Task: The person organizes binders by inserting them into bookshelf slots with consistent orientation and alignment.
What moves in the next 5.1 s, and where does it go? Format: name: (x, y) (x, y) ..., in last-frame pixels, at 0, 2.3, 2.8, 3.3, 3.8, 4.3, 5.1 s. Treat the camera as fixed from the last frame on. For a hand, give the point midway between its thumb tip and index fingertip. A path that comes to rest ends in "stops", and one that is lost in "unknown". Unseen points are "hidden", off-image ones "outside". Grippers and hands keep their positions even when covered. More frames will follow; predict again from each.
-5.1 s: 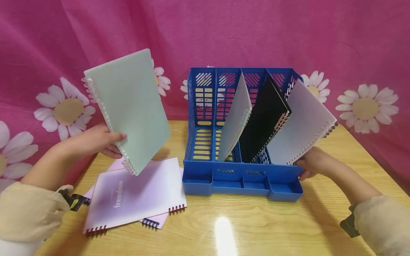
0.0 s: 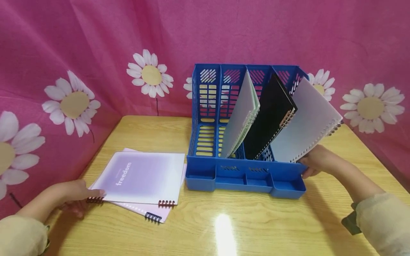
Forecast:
purple 'freedom' notebook with red rings: (140, 177) (146, 165) (144, 158) (151, 140) (162, 142) (161, 130) (187, 89)
left hand: (103, 194) (149, 178) (147, 174) (144, 166) (160, 167) (158, 151) (183, 120)

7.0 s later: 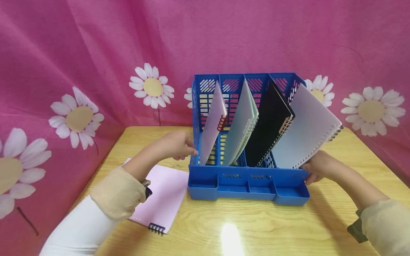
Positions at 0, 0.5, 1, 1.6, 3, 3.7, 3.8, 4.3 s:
pink notebook with dark rings: (154, 196) (154, 196) (154, 196) (144, 193) (142, 189) (145, 176) (145, 172) hidden
left hand: (197, 154) (156, 163) (119, 184) (113, 198) (119, 193) (141, 193) (137, 188) unknown

